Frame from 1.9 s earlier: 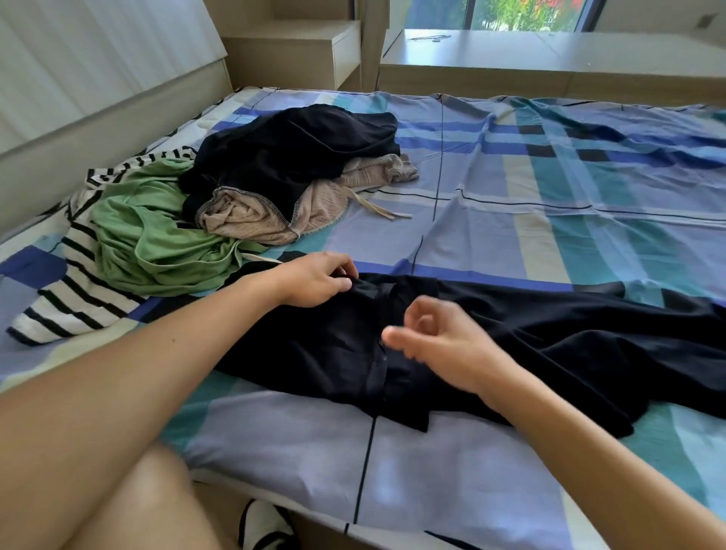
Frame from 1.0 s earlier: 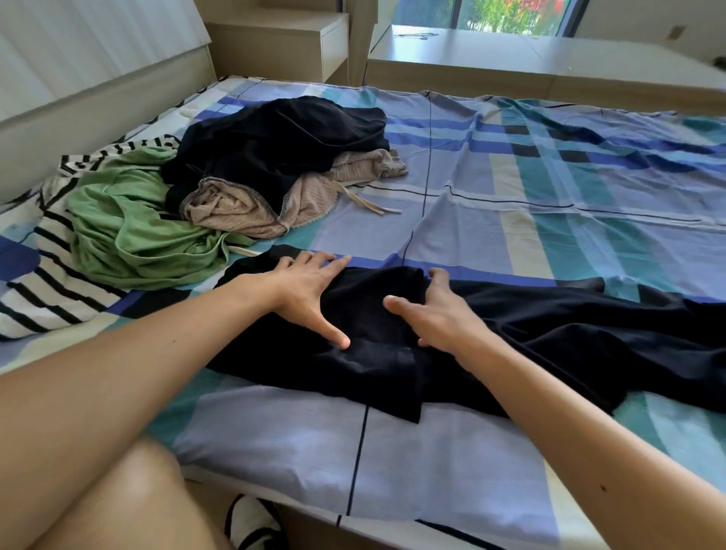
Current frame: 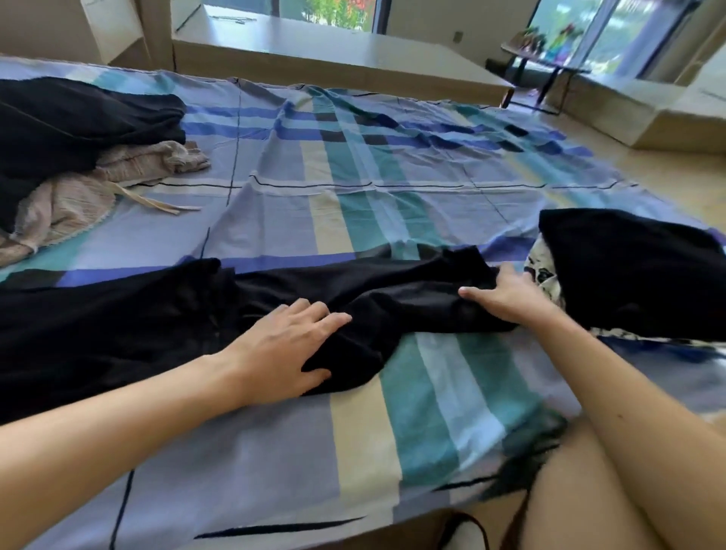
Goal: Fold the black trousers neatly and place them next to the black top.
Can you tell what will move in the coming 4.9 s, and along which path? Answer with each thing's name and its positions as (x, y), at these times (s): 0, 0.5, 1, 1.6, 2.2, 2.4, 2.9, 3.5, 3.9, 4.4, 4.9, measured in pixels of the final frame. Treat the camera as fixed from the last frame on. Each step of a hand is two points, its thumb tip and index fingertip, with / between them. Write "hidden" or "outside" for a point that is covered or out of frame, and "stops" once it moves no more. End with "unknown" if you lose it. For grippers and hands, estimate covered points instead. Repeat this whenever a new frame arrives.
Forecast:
black trousers: (244, 323) (270, 328) (270, 335) (165, 326) (165, 357) (172, 354) (161, 351) (316, 329) (281, 318) (211, 341) (203, 348)
left hand: (335, 372)/(355, 314) (355, 395)/(358, 393) (381, 256)/(374, 258) (68, 228)/(89, 238) (145, 336)/(167, 315) (156, 387)/(151, 297) (67, 334)/(36, 287) (286, 389)/(269, 297) (229, 219)/(245, 253) (159, 283)/(143, 258) (262, 266)/(246, 270)
right hand: (459, 291)/(502, 275) (519, 291)/(535, 245) (437, 244)/(463, 185) (293, 280)/(289, 254) (214, 349)/(204, 309) (218, 363)/(231, 293) (244, 350)/(227, 303) (391, 327)/(379, 268) (326, 262)/(316, 186) (242, 283)/(235, 257) (239, 359)/(242, 333)

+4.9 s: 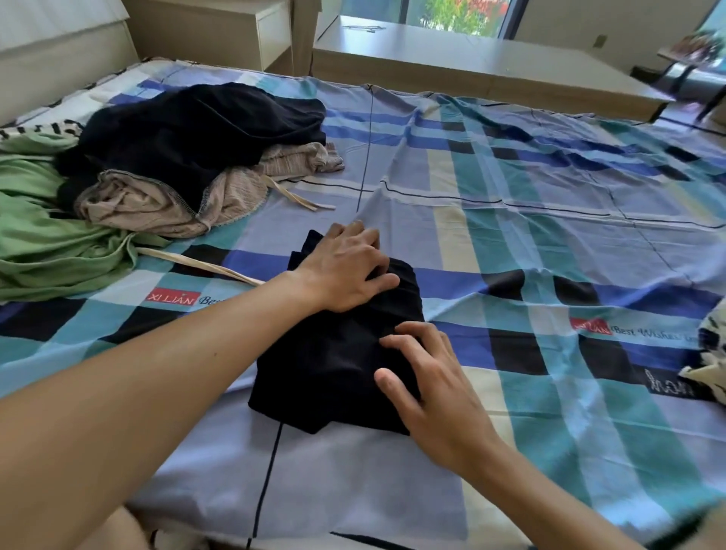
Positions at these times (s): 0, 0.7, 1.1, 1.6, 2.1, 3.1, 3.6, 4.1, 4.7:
black trousers: (338, 346) (346, 347) (348, 349) (351, 339) (349, 339) (333, 331) (333, 328) (530, 279) outside
left hand: (400, 276)/(379, 275) (404, 251)/(400, 252) (430, 300)/(403, 296) (415, 240)/(397, 254) (413, 247)/(388, 259) (327, 384)/(347, 277) (307, 311)/(293, 318) (477, 264)/(483, 261) outside
right hand: (380, 368)/(378, 340) (398, 401)/(414, 411) (407, 375)/(404, 379) (404, 379)/(412, 384) (413, 378)/(420, 385) (347, 346)/(359, 287) (373, 333)/(376, 299) (572, 294)/(565, 232) outside

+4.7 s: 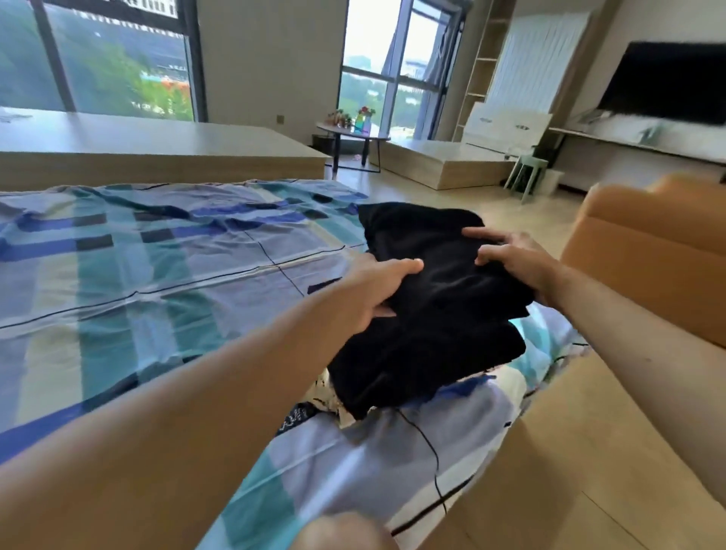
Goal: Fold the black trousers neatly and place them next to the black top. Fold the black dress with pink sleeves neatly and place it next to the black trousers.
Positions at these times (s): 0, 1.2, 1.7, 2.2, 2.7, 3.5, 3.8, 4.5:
black trousers: (445, 266) (420, 325) hidden hidden hidden hidden hidden hidden
left hand: (425, 264)/(404, 265) (341, 298)/(330, 257) outside outside outside outside outside outside
right hand: (476, 262)/(460, 235) (361, 281)/(366, 237) outside outside outside outside outside (59, 353)/(59, 360)

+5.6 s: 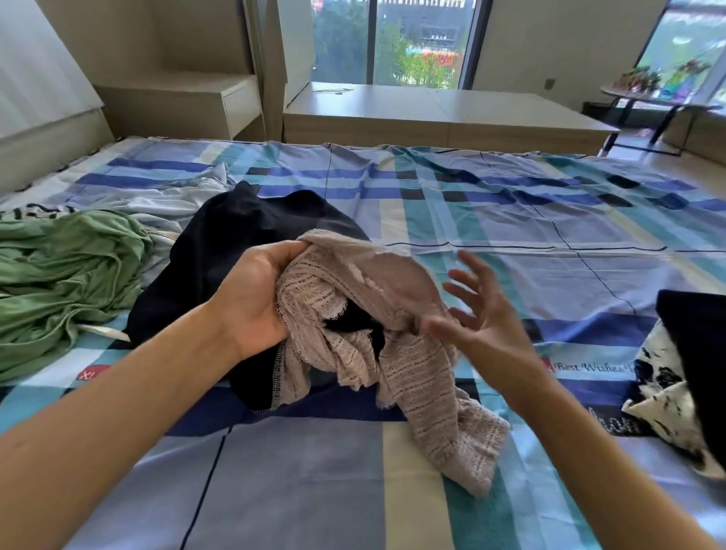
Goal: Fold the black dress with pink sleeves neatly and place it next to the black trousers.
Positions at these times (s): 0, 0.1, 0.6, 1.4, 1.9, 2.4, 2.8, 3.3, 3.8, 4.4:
black dress with pink knit sleeves: (301, 301) (299, 302) (300, 298) (337, 347) (335, 344) (347, 340) (352, 346) (385, 342) (383, 352) (385, 352)
left hand: (317, 246)/(347, 252) (326, 240)/(350, 247) (274, 295)/(271, 274) (334, 279)/(371, 279) (353, 273)/(372, 280) (304, 285)/(310, 252) (380, 374)/(337, 284) (316, 335)/(331, 320) (321, 337)/(361, 304) (280, 241)/(273, 213)
right hand: (418, 324)/(453, 254) (382, 346)/(416, 275) (435, 295)/(413, 283) (461, 297)/(454, 291) (434, 308)/(440, 241) (476, 278)/(472, 280) (476, 278)/(465, 273) (517, 282)/(562, 237) (389, 368)/(399, 324) (485, 248)/(468, 298)

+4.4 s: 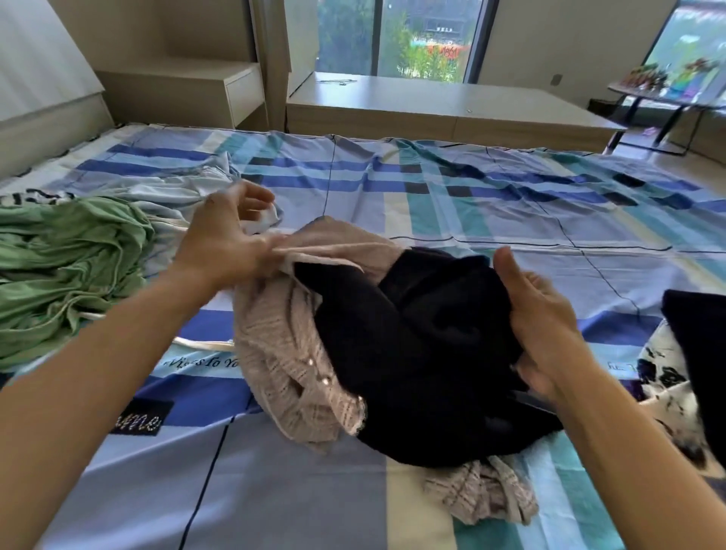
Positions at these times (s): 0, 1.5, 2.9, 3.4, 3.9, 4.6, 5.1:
black dress with pink knit sleeves: (391, 346) (393, 359) (368, 329) (353, 355) (371, 328) (387, 349) (410, 350)
left hand: (286, 232)/(279, 203) (304, 332)/(318, 315) (222, 257)/(234, 248) (341, 260)/(335, 259) (267, 221)/(254, 224) (331, 347)/(351, 362) (266, 271)/(303, 279)
right hand: (495, 243)/(476, 293) (460, 368)/(448, 298) (574, 293)/(561, 280) (408, 329)/(420, 316) (567, 296)/(570, 267) (444, 310)/(453, 297) (549, 276)/(555, 275)

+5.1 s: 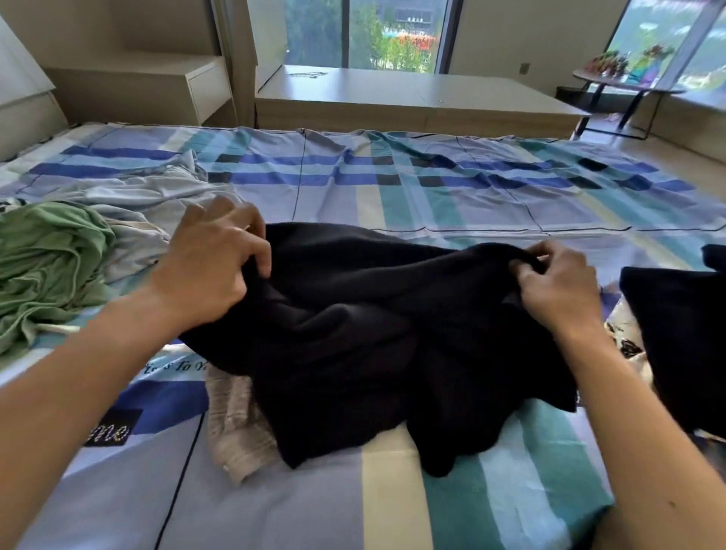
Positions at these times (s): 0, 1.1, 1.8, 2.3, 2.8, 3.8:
black dress with pink knit sleeves: (380, 340) (372, 342) (378, 345) (365, 328) (374, 357) (440, 367)
left hand: (228, 270)/(267, 276) (202, 271)/(251, 283) (302, 313)/(331, 295) (203, 207)/(232, 195) (394, 417)/(404, 404) (360, 298)/(358, 292)
right hand: (512, 259)/(519, 258) (496, 287)/(490, 246) (402, 317)/(405, 288) (506, 239)/(499, 242) (382, 301)/(383, 261) (351, 358)/(355, 286)

